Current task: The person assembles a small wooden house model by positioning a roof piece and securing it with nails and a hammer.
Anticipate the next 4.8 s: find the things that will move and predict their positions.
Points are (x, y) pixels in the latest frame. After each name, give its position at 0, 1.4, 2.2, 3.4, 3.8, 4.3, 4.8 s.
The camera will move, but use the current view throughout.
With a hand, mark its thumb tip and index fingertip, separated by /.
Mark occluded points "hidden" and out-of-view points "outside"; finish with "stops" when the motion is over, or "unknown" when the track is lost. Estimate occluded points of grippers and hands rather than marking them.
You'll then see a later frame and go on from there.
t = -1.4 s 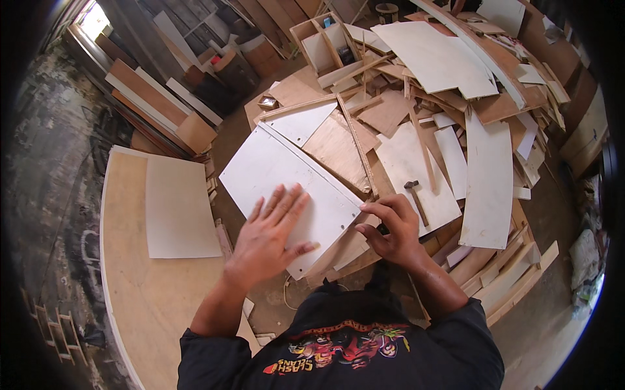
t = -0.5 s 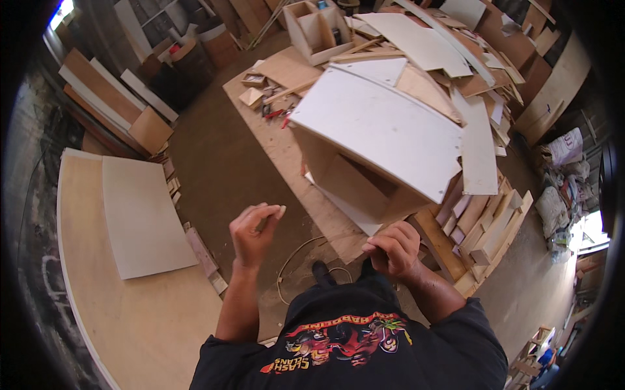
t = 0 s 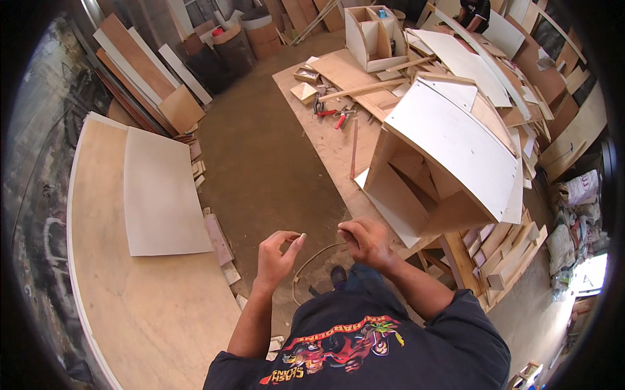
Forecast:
left hand: (302, 238)/(298, 236) (444, 262)/(443, 251) (462, 242)/(459, 233) (518, 203)/(511, 190) (502, 201)/(505, 190) stops
right hand: (340, 232)/(343, 227) (451, 232)/(453, 230) (438, 208)/(435, 207) (497, 158)/(499, 157) stops

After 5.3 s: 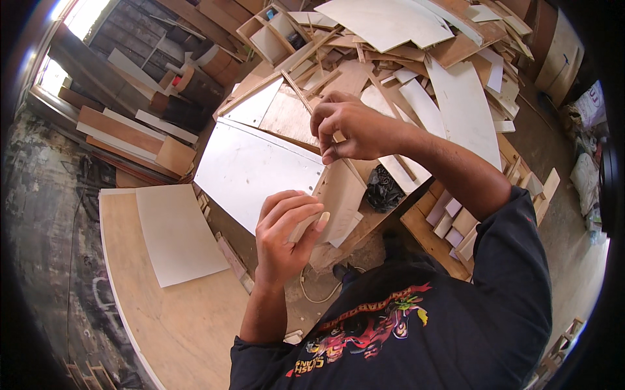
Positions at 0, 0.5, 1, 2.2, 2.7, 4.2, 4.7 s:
small metal nail: (328, 160) (332, 149) (330, 149) (321, 154) (318, 157) (318, 163) (315, 164)
left hand: (321, 218)/(319, 206) (330, 209)/(314, 172) (337, 205)/(317, 160) (318, 163)/(318, 152) (318, 163)/(313, 157) (313, 170)/(310, 162) (310, 169)/(306, 162)
right hand: (327, 163)/(331, 153) (324, 159)/(327, 153) (322, 155)/(326, 149) (329, 149)/(330, 145) (323, 158)/(326, 151) (389, 158)/(397, 152) (400, 163)/(403, 160)

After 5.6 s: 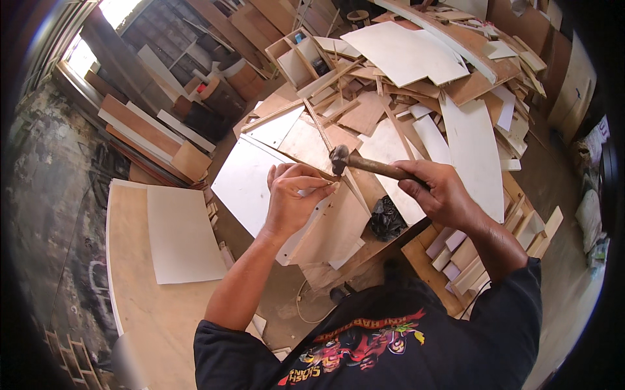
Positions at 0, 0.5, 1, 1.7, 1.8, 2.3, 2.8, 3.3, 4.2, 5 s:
wooden-handled hammer: (376, 168) (364, 175) (362, 174) (372, 166) (370, 170) (367, 171) (364, 169) (366, 179) (367, 176) (368, 173)
left hand: (330, 190)/(325, 184) (333, 190)/(325, 185) (333, 191)/(327, 187) (330, 210)/(327, 179) (330, 215)/(324, 181) (334, 215)/(324, 183) (330, 211)/(323, 183) (326, 211)/(323, 183) stops
right hand: (401, 185)/(396, 167) (392, 188)/(385, 169) (391, 185)/(384, 166) (400, 183)/(395, 167) (400, 186)/(394, 169) (397, 188)/(389, 167) (394, 189)/(387, 169) (400, 194)/(388, 173) (396, 201)/(386, 174) (397, 202)/(387, 175)

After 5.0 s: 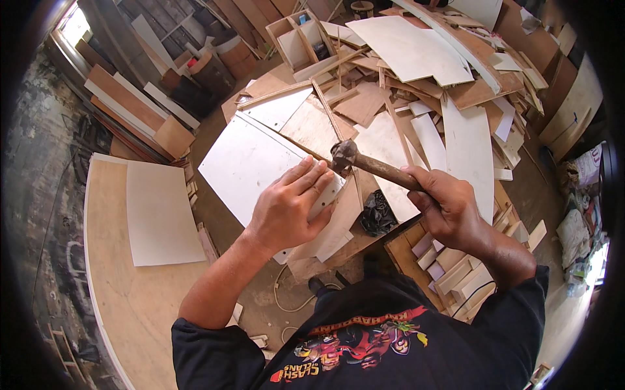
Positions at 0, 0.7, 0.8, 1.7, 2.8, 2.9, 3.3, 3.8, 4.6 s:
wooden-handled hammer: (380, 170) (377, 174) (377, 178) (378, 173) (374, 180) (375, 178) (376, 173) (377, 176) (374, 186)

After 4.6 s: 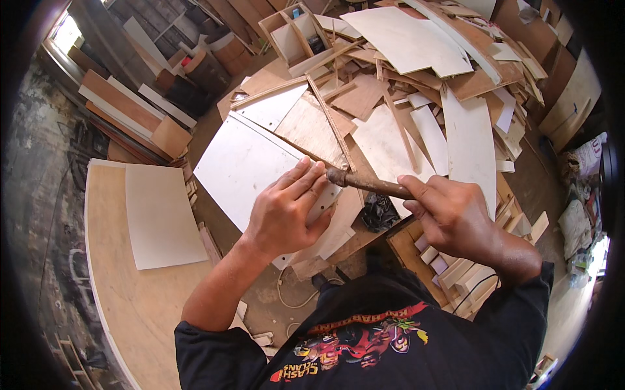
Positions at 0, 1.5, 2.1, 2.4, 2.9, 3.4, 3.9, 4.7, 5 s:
wooden-handled hammer: (376, 186) (382, 174) (369, 179) (368, 179) (383, 174) (387, 173) (385, 177) (397, 186) (397, 186)
left hand: (325, 208)/(326, 176) (330, 202)/(331, 168) (326, 200)/(327, 168) (326, 201)/(328, 169) (332, 190)/(328, 170) (327, 181)/(323, 174) (324, 197)/(327, 186) (313, 216)/(318, 189) (318, 214)/(322, 186)
right hand: (413, 209)/(405, 180) (375, 216)/(367, 200) (343, 213)/(337, 190) (344, 214)/(339, 190) (360, 206)/(360, 179) (370, 202)/(368, 187) (387, 191)/(391, 189) (379, 204)/(380, 205) (379, 206)/(378, 205)

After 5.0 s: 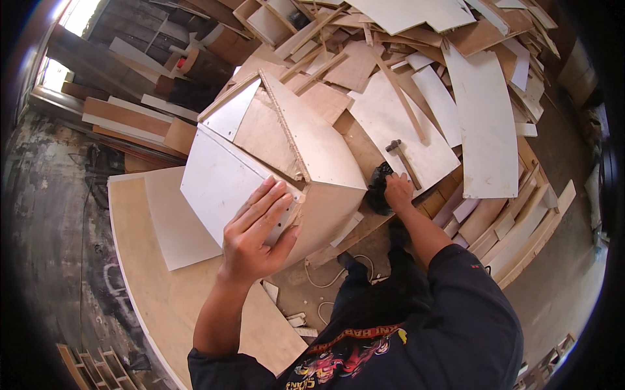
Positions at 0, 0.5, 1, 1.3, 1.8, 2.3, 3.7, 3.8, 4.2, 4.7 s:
small metal nail: hidden hidden hidden hidden (364, 178) (298, 192) (299, 198) stops
left hand: (290, 223)/(287, 195) (291, 225)/(289, 193) (293, 220)/(288, 187) (295, 238)/(286, 203) (307, 241)/(289, 199) (304, 233)/(290, 193) (301, 227)/(292, 192) unknown
right hand: (389, 184)/(388, 183) (390, 182)/(389, 179) (391, 178)/(391, 176) (385, 178)/(386, 177) (367, 166)/(365, 164) (316, 198)/(311, 184) (315, 194)/(311, 176) (315, 193)/(311, 176) (314, 192)/(310, 177) (312, 198)/(308, 182)

